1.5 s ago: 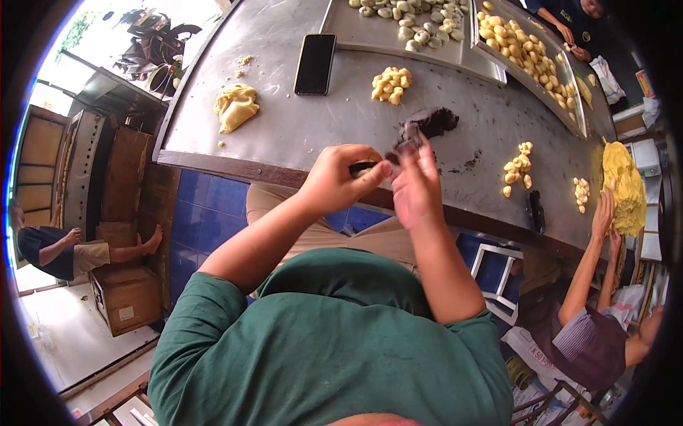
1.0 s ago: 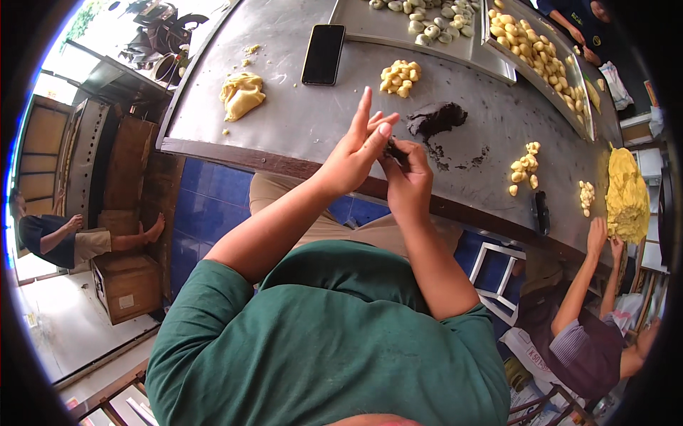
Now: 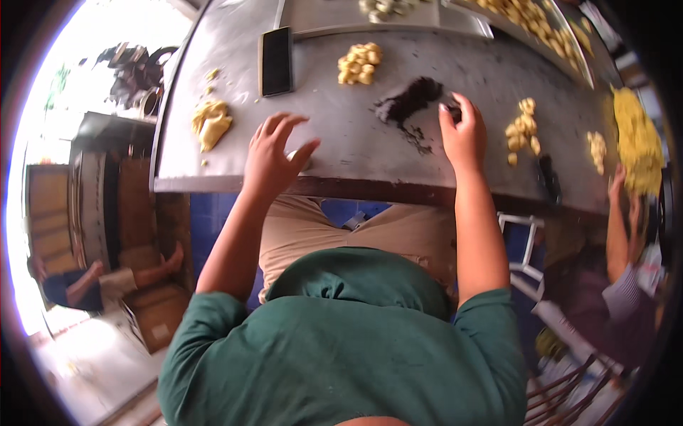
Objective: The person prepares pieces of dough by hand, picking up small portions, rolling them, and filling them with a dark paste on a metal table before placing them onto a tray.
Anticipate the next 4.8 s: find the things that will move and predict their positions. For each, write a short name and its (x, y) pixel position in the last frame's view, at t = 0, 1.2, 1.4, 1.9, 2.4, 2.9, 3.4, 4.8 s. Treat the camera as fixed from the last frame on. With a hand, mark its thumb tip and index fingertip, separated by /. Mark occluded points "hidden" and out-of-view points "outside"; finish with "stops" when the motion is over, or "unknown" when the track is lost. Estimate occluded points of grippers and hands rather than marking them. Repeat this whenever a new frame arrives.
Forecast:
small lump of dark paste: (454, 112) hidden hidden hidden (453, 108) (446, 123) (440, 138) hidden
left hand: (314, 142)/(304, 122) (335, 123)/(324, 111) (334, 121)/(328, 110) (335, 120)/(328, 113) (336, 116)/(328, 106) (334, 115)/(327, 105) (335, 121)/(327, 112) (339, 115)/(332, 105)
right hand: (444, 106)/(454, 95) (445, 88)/(449, 77) (433, 103)/(433, 92) (430, 126)/(431, 114) (444, 113)/(447, 102) (432, 111)/(434, 89) (444, 140)/(438, 122) (429, 121)/(429, 99)

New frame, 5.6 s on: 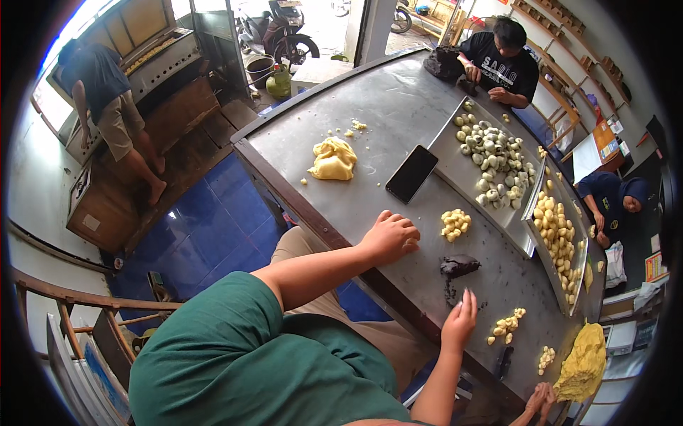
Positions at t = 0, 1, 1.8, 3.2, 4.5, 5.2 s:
small lump of dark paste: hidden (469, 289) (468, 285) (412, 278) (415, 282) (434, 282)
small dough piece: hidden hidden (393, 234) hidden hidden (432, 278)
left hand: (416, 248)/(417, 238) (452, 238)/(439, 237) (395, 228)/(392, 223) (406, 284)/(416, 266) (414, 296)/(424, 282) (438, 274)/(452, 244)
right hand: (457, 302)/(464, 290) (463, 290)/(478, 278) (463, 286)/(472, 276) (411, 291)/(410, 278) (419, 286)/(451, 263) (434, 279)/(433, 268)

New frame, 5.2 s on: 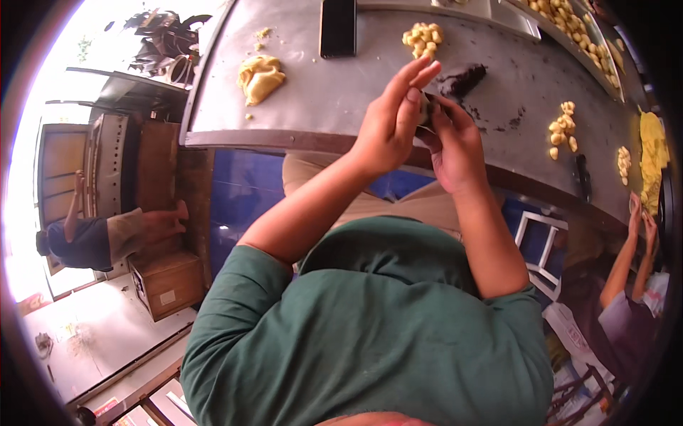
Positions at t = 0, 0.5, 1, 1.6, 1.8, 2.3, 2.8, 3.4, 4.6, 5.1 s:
small lump of dark paste: (431, 113) (432, 120) (469, 104) (500, 91) hidden hidden hidden hidden hidden hidden
left hand: (422, 101)/(415, 58) (411, 75)/(381, 52) (381, 86)/(368, 49) (387, 91)/(396, 68) (386, 92)/(400, 76) (390, 92)/(403, 78) (386, 92)/(398, 81) (385, 93)/(399, 85) (385, 91)/(399, 84) (389, 88)/(400, 80)
right hand: (427, 110)/(418, 98) (417, 125)/(427, 104) (482, 98)/(481, 86) (490, 94)/(493, 86) (481, 106)/(485, 96) (496, 101)/(501, 89) (468, 103)/(465, 92) (494, 126)/(489, 109) (473, 129)/(474, 119) (485, 119)/(487, 109)

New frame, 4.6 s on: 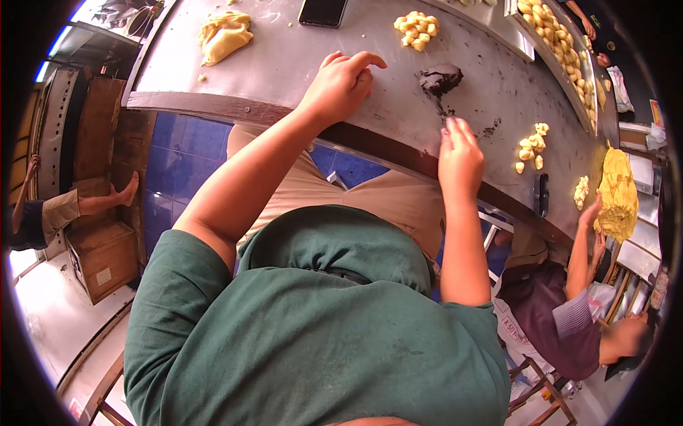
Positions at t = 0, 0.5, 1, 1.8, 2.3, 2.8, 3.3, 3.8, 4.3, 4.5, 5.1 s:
left hand: (365, 71)/(381, 66) (370, 69)/(383, 63) (370, 70)/(382, 63) (362, 74)/(377, 68) (364, 72)/(375, 62) (366, 78)/(367, 56) (335, 95)/(334, 75) (397, 33)/(395, 25) (402, 31)/(401, 27) (386, 47)/(387, 43) (405, 32)/(399, 27)
right hand: (446, 128)/(449, 118) (461, 121)/(466, 111) (443, 121)/(446, 103) (429, 129)/(428, 108) (448, 132)/(453, 111) (467, 103)/(483, 91) (461, 101)/(476, 88) (461, 103)/(477, 90) (463, 102)/(479, 90) stops

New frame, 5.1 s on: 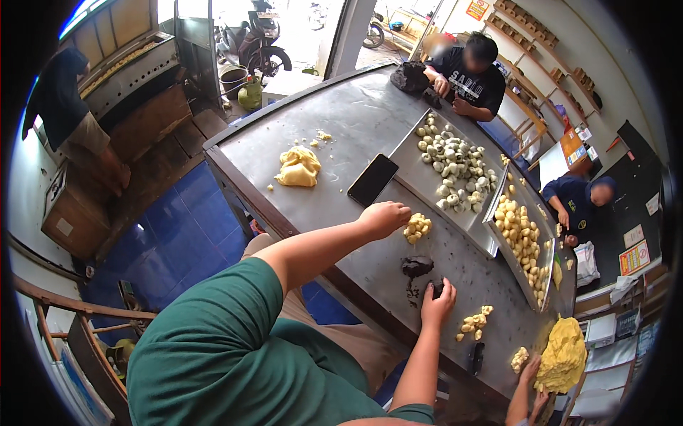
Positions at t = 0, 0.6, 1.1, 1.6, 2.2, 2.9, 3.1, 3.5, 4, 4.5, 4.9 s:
small lump of dark paste: (438, 289) (437, 289) (434, 290) (438, 293) (434, 291) (427, 298) (398, 285) (361, 289) (357, 287) (364, 284) (369, 282)
small dough piece: hidden hidden hidden (339, 235) (339, 235) (344, 247) (378, 275) (340, 288) (371, 293) (406, 297) (412, 294)
left hand: (406, 226)/(404, 221) (383, 229)/(384, 226) (363, 242)/(364, 239) (391, 231)/(378, 229) (386, 239)/(379, 234) (351, 234)/(350, 231) (386, 258)/(400, 263) (355, 298)/(361, 289) (356, 305)/(364, 286) (362, 299)/(373, 280) (368, 292)/(376, 274)
right hand: (430, 286)/(446, 279) (430, 287)/(445, 280) (428, 287)/(443, 279) (430, 289)/(446, 281) (426, 288)/(443, 278) (424, 295)/(432, 287) (391, 285)/(397, 278) (361, 303)/(363, 292) (362, 299)/(361, 288) (364, 297)/(369, 284) (370, 290)/(373, 277)

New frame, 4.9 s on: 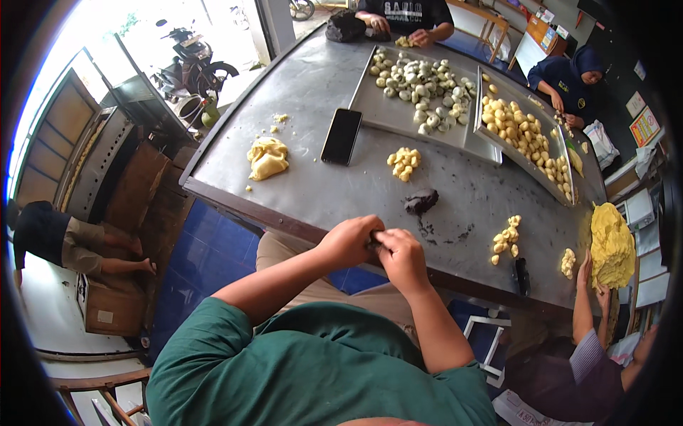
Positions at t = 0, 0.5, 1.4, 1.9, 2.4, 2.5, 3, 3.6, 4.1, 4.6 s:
small lump of dark paste: (375, 239) (382, 236) (394, 232) (440, 213) (440, 216) (436, 215) (437, 215) (437, 212) (432, 211) (440, 210)
small dough piece: (372, 241) (382, 236) (391, 215) (406, 191) (418, 170) hidden hidden hidden hidden hidden
left hand: (379, 249)/(380, 228) (399, 242)/(399, 231) (382, 198)/(381, 179) (379, 207)/(384, 182) (360, 197)/(361, 178) (376, 165)/(380, 143) (396, 164)/(387, 152) (369, 198)/(365, 189) (368, 193)/(369, 187) (354, 214)/(352, 203)
right hand: (378, 246)/(376, 232) (413, 222)/(408, 207) (383, 234)/(390, 220) (433, 208)/(443, 202) (435, 212)/(440, 206) (433, 211)/(438, 205) (432, 208)/(437, 204) (431, 209)/(438, 202) (428, 209)/(436, 202) (434, 207)/(441, 200)

